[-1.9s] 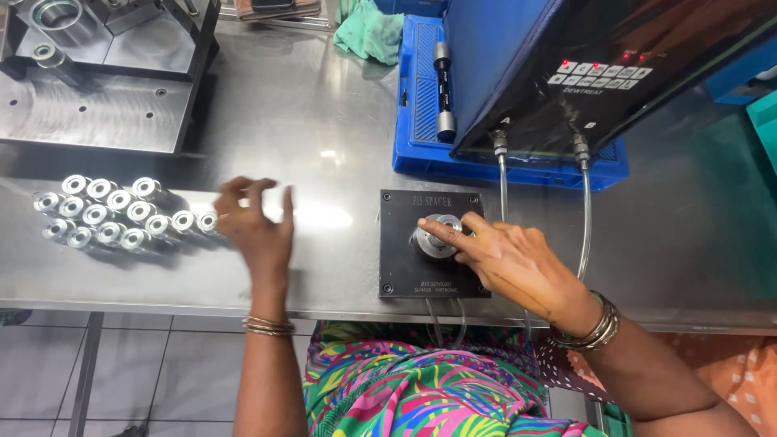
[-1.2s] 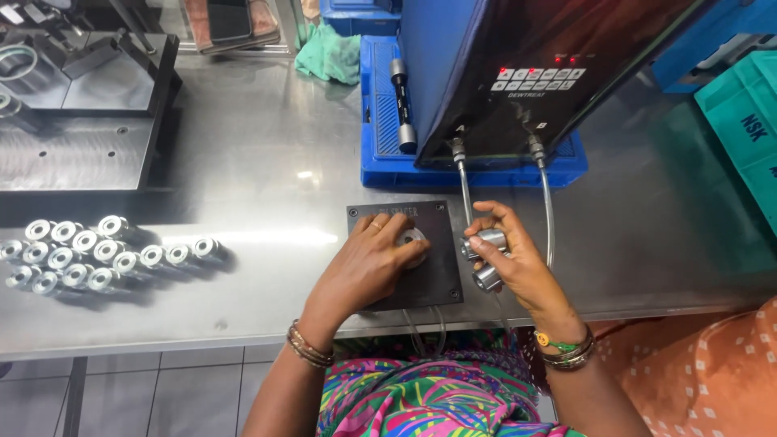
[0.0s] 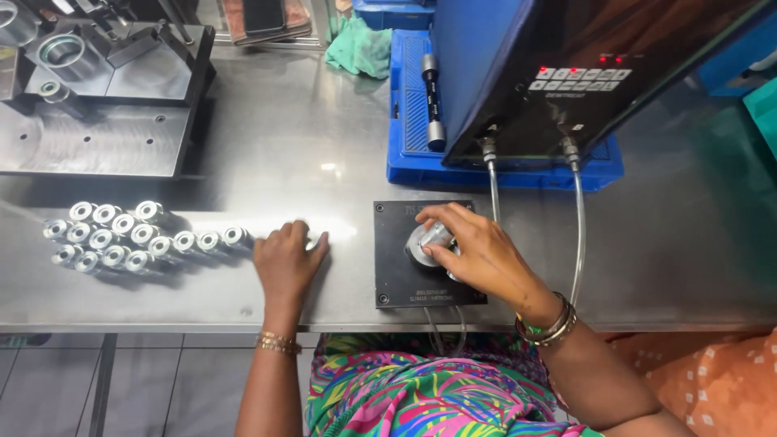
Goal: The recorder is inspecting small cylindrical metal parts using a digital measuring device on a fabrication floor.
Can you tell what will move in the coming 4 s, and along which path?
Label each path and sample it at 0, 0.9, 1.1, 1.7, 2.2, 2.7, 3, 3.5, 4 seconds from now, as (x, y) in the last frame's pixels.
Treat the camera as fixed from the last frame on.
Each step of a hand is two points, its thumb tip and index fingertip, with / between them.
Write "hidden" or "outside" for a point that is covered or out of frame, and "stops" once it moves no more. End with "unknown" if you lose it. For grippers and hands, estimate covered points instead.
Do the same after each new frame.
small steel cylindrical spacer: (436, 238) (425, 242) (425, 242) (441, 247) (426, 215) (227, 249) (171, 260) stops
small steel cylindrical spacer: (514, 258) (521, 226) (517, 235) (526, 232) (465, 243) (427, 247) (428, 241) stops
left hand: (324, 233)/(305, 239) (211, 203)/(178, 193) (423, 241)/(396, 216) (433, 266)/(450, 254) (456, 213)/(426, 202) (239, 243)/(220, 251) (278, 212)/(258, 198) (447, 208)/(438, 199) (411, 201)/(425, 206)
right hand: (429, 249)/(423, 218) (520, 194)/(511, 210) (521, 200)/(514, 219) (523, 234)/(532, 214) (452, 252)/(457, 229) (423, 261)/(415, 230) (421, 262)/(414, 221) (424, 258)/(423, 220) (482, 222)/(494, 192)

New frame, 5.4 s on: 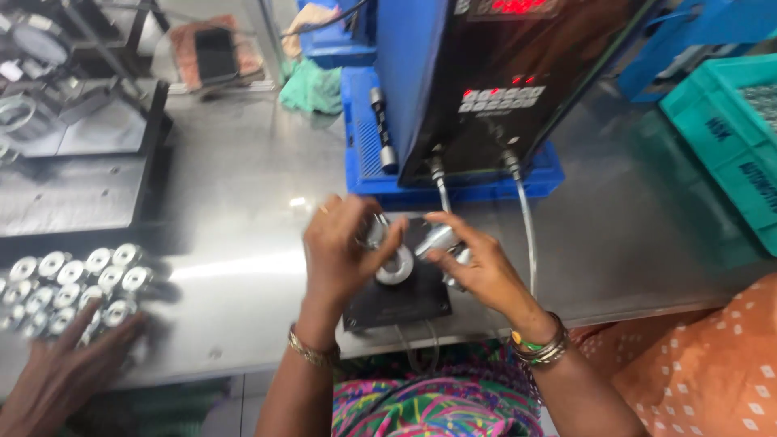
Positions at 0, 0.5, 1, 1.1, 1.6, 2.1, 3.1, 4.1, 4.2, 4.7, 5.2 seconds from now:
small steel cylindrical spacer: (374, 231) (174, 287) (163, 295) (163, 295) (163, 295) (163, 295) hidden hidden hidden hidden hidden
small steel cylindrical spacer: (436, 240) (379, 267) (377, 272) (376, 270) (390, 267) (399, 258) (389, 240) (192, 279) stops
small steel cylindrical spacer: (459, 269) hidden hidden hidden (459, 271) (491, 252) (444, 247) (404, 255) (402, 254) (403, 264) (406, 268)
left hand: (403, 223)/(376, 218) (222, 277)/(203, 271) (317, 246)/(304, 233) (323, 245)/(311, 233) (421, 273)/(391, 252) (387, 287)/(415, 274) (418, 239)/(389, 226) (418, 248)/(397, 236) (426, 256)/(397, 251) (400, 288)/(419, 280) (405, 282)/(412, 256)
right hand: (427, 258)/(427, 217) (385, 279)/(367, 245) (389, 282)/(366, 245) (389, 282)/(364, 248) (451, 238)/(437, 216) (491, 216)/(477, 229) (425, 263)/(428, 239) (422, 269)/(410, 234) (449, 245)/(447, 219) (553, 213)/(558, 200) (520, 263)/(538, 241)

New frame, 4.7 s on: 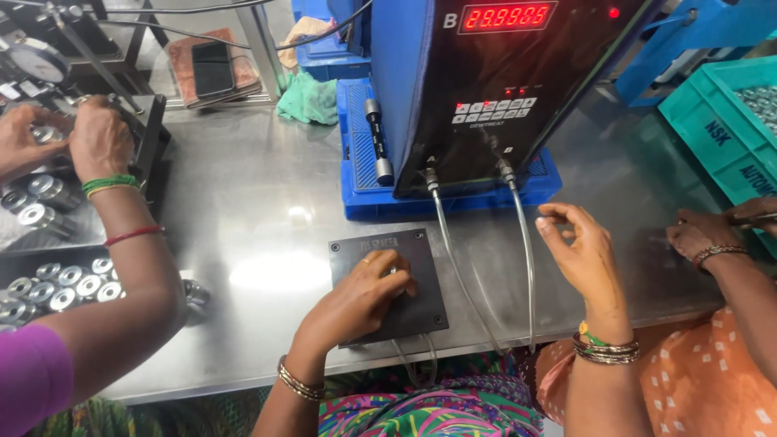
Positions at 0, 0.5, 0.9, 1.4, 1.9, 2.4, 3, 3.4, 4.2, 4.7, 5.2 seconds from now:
small steel cylindrical spacer: (391, 274) (394, 279) (392, 272) (270, 270) (199, 295) stops
small steel cylindrical spacer: hidden hidden hidden (590, 209) (555, 232) (541, 231) (390, 273) (363, 282) (380, 281) stops
small steel cylindrical spacer: hidden hidden hidden (594, 221) (567, 243) hidden hidden hidden (448, 287) (421, 296) (422, 291)
small steel cylindrical spacer: hidden hidden hidden hidden hidden (557, 265) (439, 301) (445, 308) (457, 319) hidden hidden
left hand: (392, 298)/(409, 289) (396, 291)/(402, 265) (414, 276)/(390, 263) (293, 272)/(271, 271) (369, 252)/(362, 240) (394, 258)/(389, 251) (362, 246)/(364, 240) (355, 247)/(358, 242) (404, 284)/(383, 265) (396, 298)/(401, 270) (390, 298)/(396, 264)
right hand: (542, 218)/(546, 205) (515, 268)/(533, 244) (511, 271)/(531, 245) (568, 228)/(617, 193) (549, 245)/(576, 220) (537, 241)/(541, 220) (402, 285)/(393, 255) (391, 292)/(362, 271) (430, 290)/(422, 263) (410, 307)/(409, 283) (408, 302)/(415, 273)

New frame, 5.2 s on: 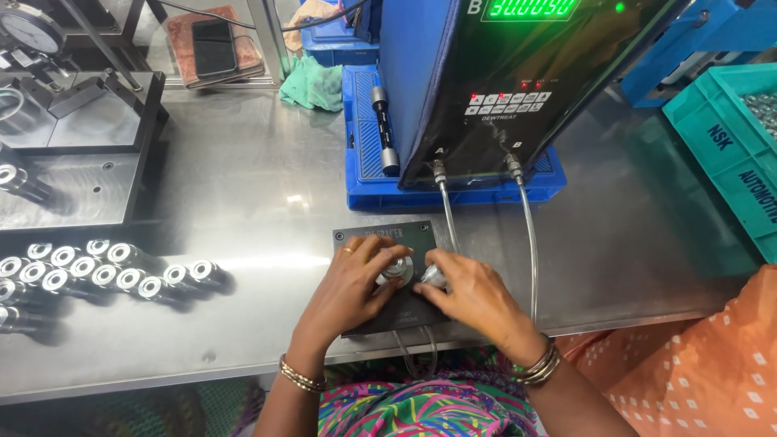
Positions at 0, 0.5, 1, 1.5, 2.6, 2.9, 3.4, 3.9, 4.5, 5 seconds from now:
small steel cylindrical spacer: (395, 267) (341, 223) (231, 266) (239, 271) hidden hidden hidden hidden hidden hidden
small steel cylindrical spacer: (432, 277) (403, 266) (395, 259) (390, 257) (399, 265) (400, 265) (342, 217) (267, 244) (196, 269) (196, 269)
small steel cylindrical spacer: hidden hidden hidden hidden (465, 243) (466, 232) (409, 262) (403, 258) (409, 245) (414, 255)
left hand: (401, 282)/(409, 248) (378, 227)/(354, 210) (244, 257)/(233, 250) (358, 236)/(350, 230) (421, 275)/(405, 247) (413, 279)/(410, 245) (367, 226)/(344, 195) (240, 264)/(232, 253) (403, 237)/(392, 222) (423, 262)/(414, 248)
right hand: (418, 287)/(427, 258) (398, 285)/(391, 249) (393, 280)/(364, 244) (385, 278)/(364, 247) (439, 257)/(447, 233) (447, 249)/(456, 220) (396, 282)/(389, 242) (392, 281)/(371, 245) (382, 279)/(378, 240) (595, 201)/(648, 181)

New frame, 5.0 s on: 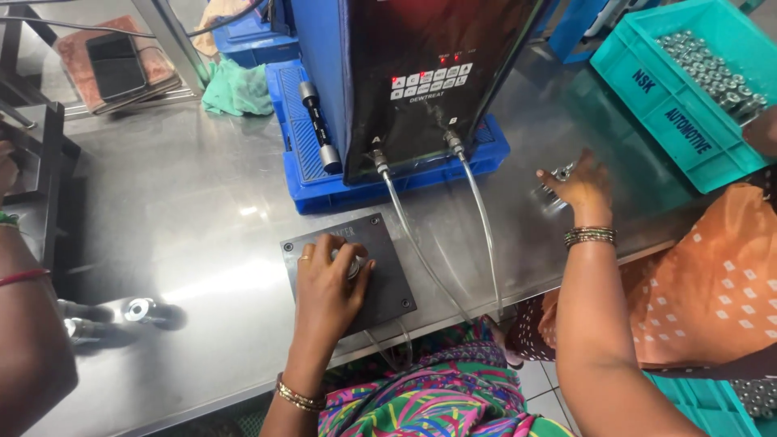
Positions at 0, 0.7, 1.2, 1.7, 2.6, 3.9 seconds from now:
small steel cylindrical spacer: (352, 263) (349, 267) (342, 272) (220, 257) (133, 302) (133, 302)
small steel cylindrical spacer: (561, 175) (524, 208) (531, 205) (284, 315) (266, 313) (277, 301)
small steel cylindrical spacer: (549, 189) (520, 223) (534, 225) (481, 249) (331, 317) (351, 271)
small steel cylindrical spacer: (559, 204) (544, 229) (534, 246) (492, 269) (379, 330) (391, 284)
left hand: (372, 264)/(361, 252) (369, 272)/(354, 250) (365, 271)/(339, 258) (259, 241)/(235, 248) (325, 261)/(310, 252) (350, 284)/(340, 252)
right hand: (539, 172)/(584, 144) (514, 217)/(534, 183) (528, 205)/(537, 189) (350, 295)/(335, 265) (366, 313)/(332, 269) (376, 269)/(373, 230)

